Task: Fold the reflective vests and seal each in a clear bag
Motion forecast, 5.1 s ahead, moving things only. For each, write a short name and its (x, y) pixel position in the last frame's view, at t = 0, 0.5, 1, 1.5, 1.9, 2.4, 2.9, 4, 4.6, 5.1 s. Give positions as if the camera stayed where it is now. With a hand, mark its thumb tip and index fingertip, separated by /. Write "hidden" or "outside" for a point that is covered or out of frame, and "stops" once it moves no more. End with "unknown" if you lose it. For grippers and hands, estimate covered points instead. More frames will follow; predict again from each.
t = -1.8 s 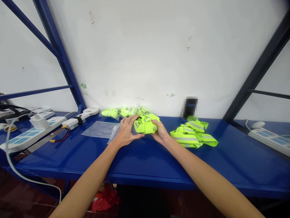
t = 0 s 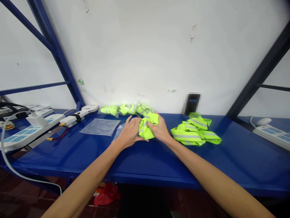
neon yellow reflective vest: (147, 126) (146, 127) (142, 127) (146, 127) (145, 128) (145, 127) (145, 128) (142, 129) (143, 129) (145, 130)
left hand: (148, 138)/(145, 121) (146, 137)/(144, 124) (142, 136)/(141, 123) (149, 138)/(144, 122) (151, 139)/(145, 126) (149, 140)/(144, 125) (149, 141)/(144, 123) (147, 140)/(142, 126) (149, 142)/(145, 126) (150, 146)/(145, 123)
right hand: (148, 122)/(149, 118) (147, 123)/(148, 110) (139, 131)/(145, 117) (145, 124)/(149, 114) (145, 124)/(147, 117) (147, 123)/(147, 116) (147, 124)/(148, 116) (141, 133)/(142, 127) (140, 131)/(141, 131) (144, 131)/(145, 117)

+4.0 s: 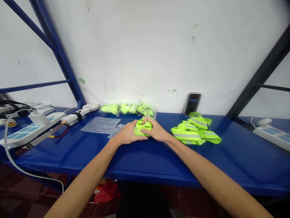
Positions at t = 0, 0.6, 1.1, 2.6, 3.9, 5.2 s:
neon yellow reflective vest: (142, 128) (143, 128) (146, 129) (140, 130) (138, 125) (139, 122)
clear zip bag: (118, 131) (120, 129) (121, 130) (121, 127) (132, 124) (136, 125)
left hand: (147, 138)/(143, 125) (149, 140)/(145, 125) (150, 144)/(145, 122) (147, 137)/(146, 120) (135, 123)/(146, 117) (140, 121)/(143, 111)
right hand: (141, 131)/(142, 126) (140, 130)/(142, 130) (144, 129)/(146, 116) (141, 125)/(139, 126) (144, 124)/(139, 124) (141, 125)/(143, 121)

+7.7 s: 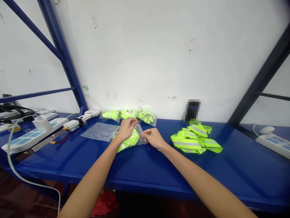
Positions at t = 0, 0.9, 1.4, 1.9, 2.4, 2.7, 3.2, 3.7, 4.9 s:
right hand: (141, 134)/(141, 137) (144, 130)/(144, 132) (142, 130)/(140, 130) (141, 131)/(140, 127) (139, 133)/(139, 136) (139, 133)/(140, 136) (139, 132)/(139, 135) (140, 132)/(140, 134) (141, 131)/(141, 133)

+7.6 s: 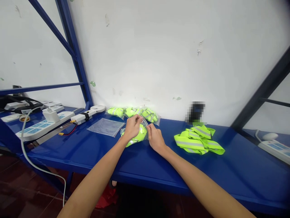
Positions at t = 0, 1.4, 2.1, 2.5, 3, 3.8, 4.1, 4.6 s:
neon yellow reflective vest: (136, 134) (138, 133) (167, 106) (170, 120) stops
clear zip bag: (137, 133) (140, 130) (169, 105) (172, 120) stops
neon yellow reflective vest: (198, 140) (198, 140) (198, 140) (198, 140) (205, 144) (146, 141) (144, 150) (148, 158)
left hand: (142, 117)/(143, 121) (137, 121)/(138, 118) (126, 124)/(126, 123) (127, 125)/(127, 125) (133, 125)/(134, 121) (137, 126)/(140, 123) (138, 137)/(142, 125) (138, 123)/(137, 128)
right hand: (148, 127)/(147, 130) (150, 125)/(154, 136) (179, 103)/(175, 109) (178, 104)/(178, 110) (191, 147)/(182, 134) (161, 119)/(154, 122) (149, 131)/(153, 118) (153, 124)/(151, 125)

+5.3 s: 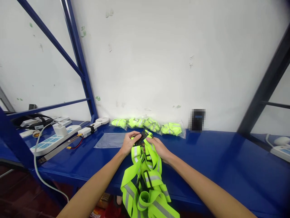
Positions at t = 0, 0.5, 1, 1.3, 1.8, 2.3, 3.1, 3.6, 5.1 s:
neon yellow reflective vest: (146, 177) (147, 170) (150, 171) (149, 174) (148, 165) (149, 159) (144, 153) (145, 152) (147, 143)
left hand: (141, 135)/(141, 136) (146, 138)/(146, 132) (140, 134)/(147, 130) (138, 130)/(151, 136) (142, 136)/(144, 129) (143, 136)/(142, 127) (141, 136)/(144, 128) (140, 131)/(151, 135) (144, 142)/(151, 137)
right hand: (146, 138)/(144, 140) (155, 134)/(150, 135) (154, 137)/(151, 130) (155, 141)/(147, 132) (154, 140)/(152, 127) (149, 137)/(145, 137) (151, 140)/(153, 128) (154, 145)/(146, 134) (147, 141)/(146, 139)

